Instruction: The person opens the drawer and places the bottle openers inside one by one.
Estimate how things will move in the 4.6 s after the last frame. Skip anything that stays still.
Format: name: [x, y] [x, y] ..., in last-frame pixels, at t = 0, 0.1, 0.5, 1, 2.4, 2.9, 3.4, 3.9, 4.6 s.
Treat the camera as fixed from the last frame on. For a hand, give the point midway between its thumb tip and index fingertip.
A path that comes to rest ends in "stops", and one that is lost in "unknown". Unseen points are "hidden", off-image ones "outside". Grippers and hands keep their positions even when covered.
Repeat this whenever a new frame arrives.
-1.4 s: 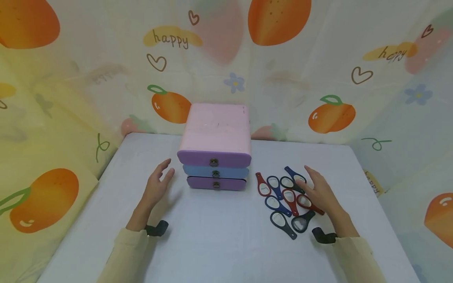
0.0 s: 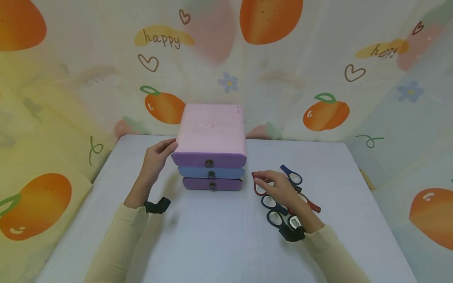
purple top drawer: [209, 160] [209, 160] [209, 160] [209, 160] [207, 168] [206, 174] [206, 182] stops
right hand: [249, 177] [246, 177] [227, 174] [209, 171] [201, 181] [200, 193] [198, 213] [201, 214] [256, 194]

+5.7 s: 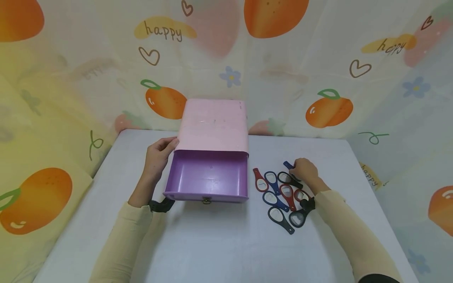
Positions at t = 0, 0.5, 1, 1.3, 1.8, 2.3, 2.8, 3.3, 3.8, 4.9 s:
blue bottle opener: [291, 167] [292, 167] [287, 147] [270, 133] [233, 141] [202, 172] [204, 181] [210, 188] [219, 185] [219, 185]
right hand: [287, 171] [289, 171] [283, 150] [267, 137] [230, 146] [202, 175] [205, 181] [210, 183] [238, 153] [292, 181]

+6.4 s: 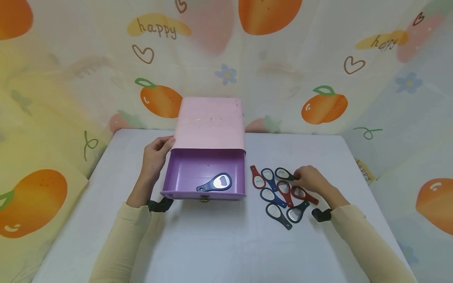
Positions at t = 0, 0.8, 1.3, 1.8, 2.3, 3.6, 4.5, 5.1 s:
black bottle opener: [285, 175] [263, 148] [224, 156] [206, 163] [201, 168] [196, 179] stops
right hand: [287, 181] [269, 154] [234, 157] [215, 162] [211, 168] [211, 164] [280, 154] [307, 189]

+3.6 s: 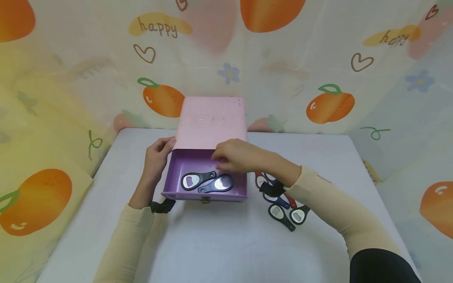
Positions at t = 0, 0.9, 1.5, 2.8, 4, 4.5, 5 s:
red bottle opener: [306, 196] [306, 196] [306, 196] [307, 194] [257, 147] [226, 152] [213, 161]
right hand: [212, 165] [283, 155] [311, 190] [312, 201] [265, 153] [235, 158] [225, 166]

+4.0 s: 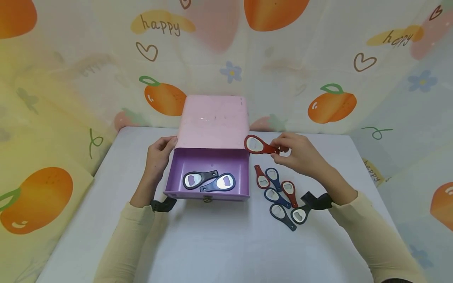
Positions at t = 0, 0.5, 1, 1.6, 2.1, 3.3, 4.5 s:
red bottle opener: [260, 146] [229, 151] [216, 160] [213, 163] [212, 163] [216, 163] [216, 163]
right hand: [267, 153] [238, 157] [227, 165] [223, 167] [220, 165] [249, 175] [241, 198]

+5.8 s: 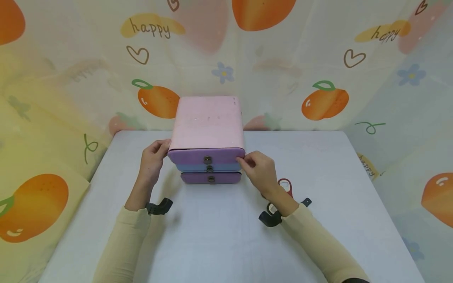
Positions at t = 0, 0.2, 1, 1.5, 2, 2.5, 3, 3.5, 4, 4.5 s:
right hand: [237, 161] [238, 157] [218, 162] [205, 160] [213, 167] [213, 172] [207, 172] [205, 173] [206, 173] [206, 180]

